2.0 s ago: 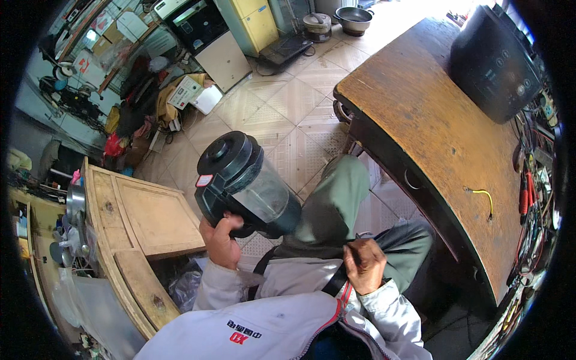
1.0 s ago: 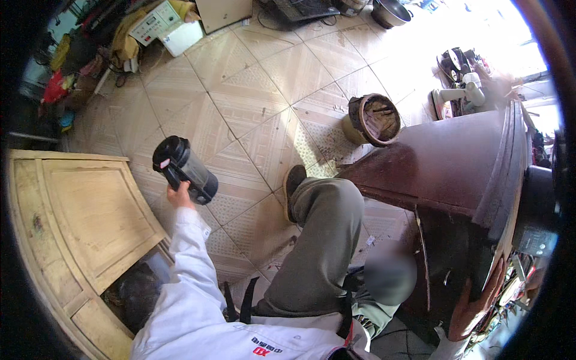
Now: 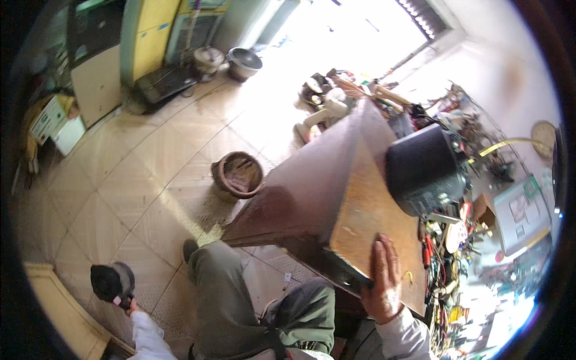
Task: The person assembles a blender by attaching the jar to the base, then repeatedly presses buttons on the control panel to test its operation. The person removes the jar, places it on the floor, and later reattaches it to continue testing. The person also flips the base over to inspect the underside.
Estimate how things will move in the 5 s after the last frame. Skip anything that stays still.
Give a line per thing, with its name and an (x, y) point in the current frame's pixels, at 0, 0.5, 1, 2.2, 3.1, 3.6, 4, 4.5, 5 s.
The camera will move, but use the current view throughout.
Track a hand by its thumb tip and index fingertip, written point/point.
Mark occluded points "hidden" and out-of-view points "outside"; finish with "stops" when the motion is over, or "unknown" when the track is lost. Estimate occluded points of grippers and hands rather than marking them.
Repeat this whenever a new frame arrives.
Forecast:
black blender base: (427, 171) (427, 171) (427, 171) (417, 171) (408, 167) (414, 168) (430, 179) (423, 196) (422, 201)
black power cord: hidden (441, 211) (441, 211) (414, 205) (463, 185) stops
left hand: (130, 294)/(127, 293) (154, 263)/(153, 262) (372, 177)/(361, 157) (387, 158)/(379, 155) (395, 149)/(384, 141) (401, 150)/(386, 144) (406, 147)/(395, 146) (396, 151)/(395, 144) (401, 155)/(398, 149)
right hand: (369, 272)/(376, 244) (348, 267)/(359, 238) (400, 245)/(402, 231) (427, 178)/(436, 179) (443, 179)/(421, 170) (446, 179)/(434, 167) (456, 212)/(449, 189) (441, 239)/(440, 207) (443, 248)/(428, 209)

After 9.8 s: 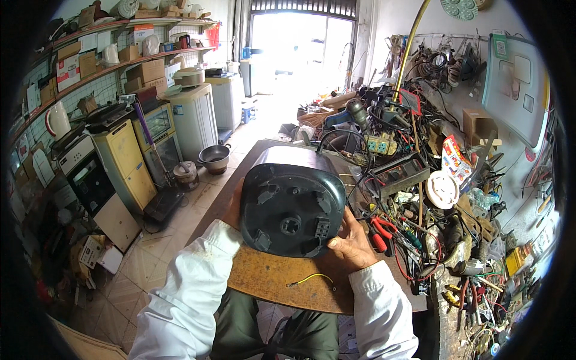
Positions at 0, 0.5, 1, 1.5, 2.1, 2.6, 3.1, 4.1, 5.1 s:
black blender base: (292, 203) (306, 190) (288, 197) (272, 193) (266, 195) (261, 195) (259, 195) (301, 197) (294, 188)
green-handled screwdriver: hidden hidden hidden (412, 235) (412, 235) (412, 235) (412, 235) (430, 215) (268, 90)
left hand: (232, 174)/(266, 182) (250, 183)/(265, 193) (240, 205)/(242, 189) (231, 190)/(234, 182) (229, 190)/(233, 190) (228, 188)/(229, 185) (226, 187)/(224, 181) (246, 183)/(245, 182) (272, 87)/(278, 89)
right hand: (329, 243)/(335, 198) (355, 200)/(341, 190) (340, 173)/(323, 176) (322, 185)/(322, 177) (435, 202)/(433, 204) (398, 249)/(405, 246) (428, 223)/(431, 222) (421, 222)/(430, 215) (368, 128)/(367, 127)

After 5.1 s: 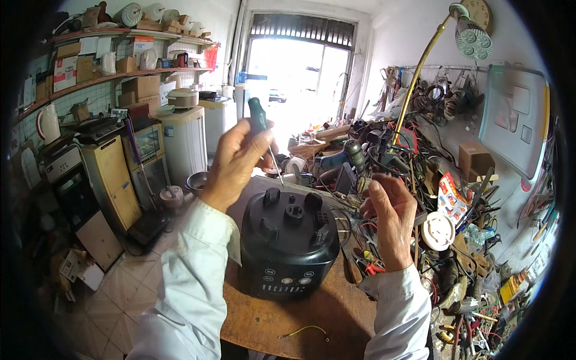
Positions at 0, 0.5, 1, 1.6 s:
green-handled screwdriver: (264, 135) (284, 151) (289, 155) (290, 156)
left hand: (268, 132)/(275, 133) (288, 146)/(290, 153) (293, 153)/(290, 163) (294, 154)/(292, 164)
right hand: (371, 183)/(369, 178) (349, 201)/(351, 193) (346, 203)/(349, 194) (343, 204)/(347, 194)

